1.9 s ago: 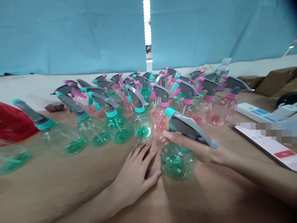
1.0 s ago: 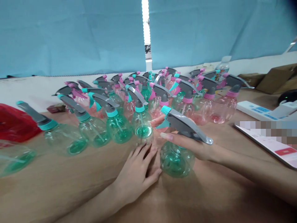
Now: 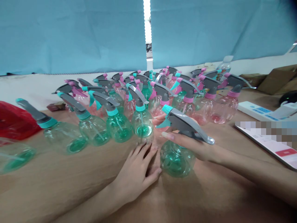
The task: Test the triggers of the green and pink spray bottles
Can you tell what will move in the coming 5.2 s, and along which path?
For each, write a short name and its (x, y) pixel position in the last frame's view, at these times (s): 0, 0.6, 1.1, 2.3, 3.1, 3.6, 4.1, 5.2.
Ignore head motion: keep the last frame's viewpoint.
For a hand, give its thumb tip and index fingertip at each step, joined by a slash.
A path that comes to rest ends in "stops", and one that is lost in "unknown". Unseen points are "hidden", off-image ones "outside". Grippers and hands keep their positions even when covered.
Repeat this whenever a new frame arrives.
green spray bottle with grey trigger head: (178, 149) (178, 148) (182, 151) (53, 210) (39, 150) (41, 144) stops
green spray bottle with grey trigger head: (63, 133) (63, 133) (63, 133) (63, 133) (64, 140) (57, 146) (66, 197) (181, 157)
left hand: (159, 169)/(159, 149) (159, 170)/(158, 149) (159, 169)/(160, 152) outside/(51, 193) (38, 156)/(18, 149) (38, 152)/(12, 141) (82, 220)/(59, 178) (183, 185)/(170, 142)
right hand: (163, 137)/(157, 127) (163, 135)/(160, 128) (165, 134)/(181, 139) outside (35, 126)/(53, 115) (24, 130)/(48, 120) (7, 186)/(54, 159) (169, 141)/(168, 131)

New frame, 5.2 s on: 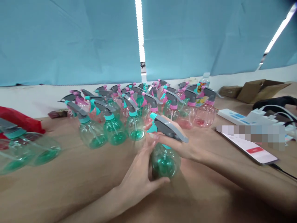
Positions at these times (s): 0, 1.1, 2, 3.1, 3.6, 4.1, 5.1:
green spray bottle with grey trigger head: (166, 154) (160, 142) stops
left hand: (168, 179)/(156, 141) (149, 168)/(150, 151) (149, 168)/(151, 152) stops
right hand: (152, 137)/(152, 130) (151, 133)/(164, 134) (151, 135)/(150, 128) (152, 135)/(150, 128) (153, 134)/(154, 135) (153, 136)/(149, 128) (151, 135)/(152, 136)

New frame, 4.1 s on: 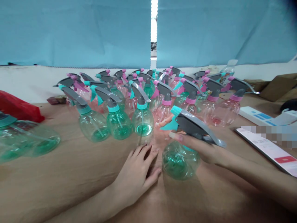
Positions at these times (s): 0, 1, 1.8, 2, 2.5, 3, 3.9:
right hand: (171, 137)/(164, 126) (169, 136)/(170, 138) (170, 137)/(164, 137) (169, 136)/(170, 139) (174, 132)/(172, 133) (170, 136)/(162, 125) (170, 137)/(165, 129)

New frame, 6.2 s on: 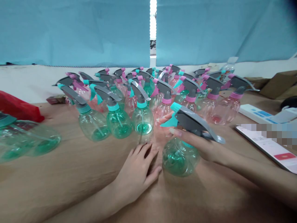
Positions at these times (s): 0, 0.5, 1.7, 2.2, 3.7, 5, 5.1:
green spray bottle with grey trigger head: (181, 149) (181, 149) (191, 158) (195, 159) (59, 165) (63, 132) (62, 127)
green spray bottle with grey trigger head: (92, 121) (92, 121) (92, 121) (92, 121) (92, 121) (87, 131) (86, 134)
left hand: (158, 167)/(159, 150) (158, 167)/(160, 150) (159, 165)/(159, 150) (167, 177)/(168, 151) (56, 177)/(44, 157) (60, 138)/(47, 125) (52, 144)/(39, 129)
right hand: (171, 132)/(165, 123) (171, 134)/(163, 119) (181, 137)/(191, 141) (184, 138)/(187, 138) (39, 163)/(56, 139) (64, 116)/(77, 101) (61, 120)/(78, 105)

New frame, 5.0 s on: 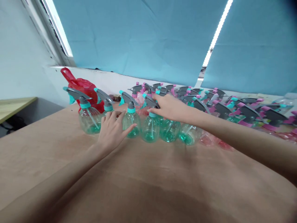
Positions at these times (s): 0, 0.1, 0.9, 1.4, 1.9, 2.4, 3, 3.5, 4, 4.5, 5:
green spray bottle with grey trigger head: (151, 124) (151, 126) (190, 172) (233, 175) (236, 167) (242, 153) (241, 153) (239, 153) (236, 154) (243, 153) (245, 155)
left hand: (134, 123)/(127, 112) (132, 126)/(124, 114) (202, 198)/(192, 155) (257, 206)/(233, 153) (255, 200)/(236, 147) (210, 171)/(209, 157) (208, 171)/(208, 158) stops
right hand: (149, 109)/(152, 100) (149, 111)/(153, 103) (233, 200)/(210, 160) (244, 170)/(233, 156) (252, 146)/(243, 138) (242, 134)/(241, 130) (241, 136)/(245, 136) (237, 138)/(237, 135) (231, 139)/(235, 138) (244, 141)/(240, 132) (247, 141)/(247, 138)

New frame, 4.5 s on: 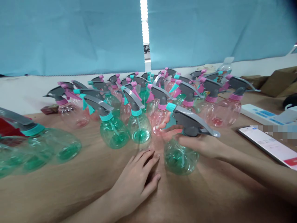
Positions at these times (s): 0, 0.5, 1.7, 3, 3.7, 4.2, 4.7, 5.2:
right hand: (175, 138)/(166, 130) (177, 138)/(173, 136) (174, 137)/(160, 126) (174, 137)/(166, 133) (173, 137)/(163, 129) (170, 135)/(163, 128) (170, 135)/(165, 131) (173, 133)/(164, 121)

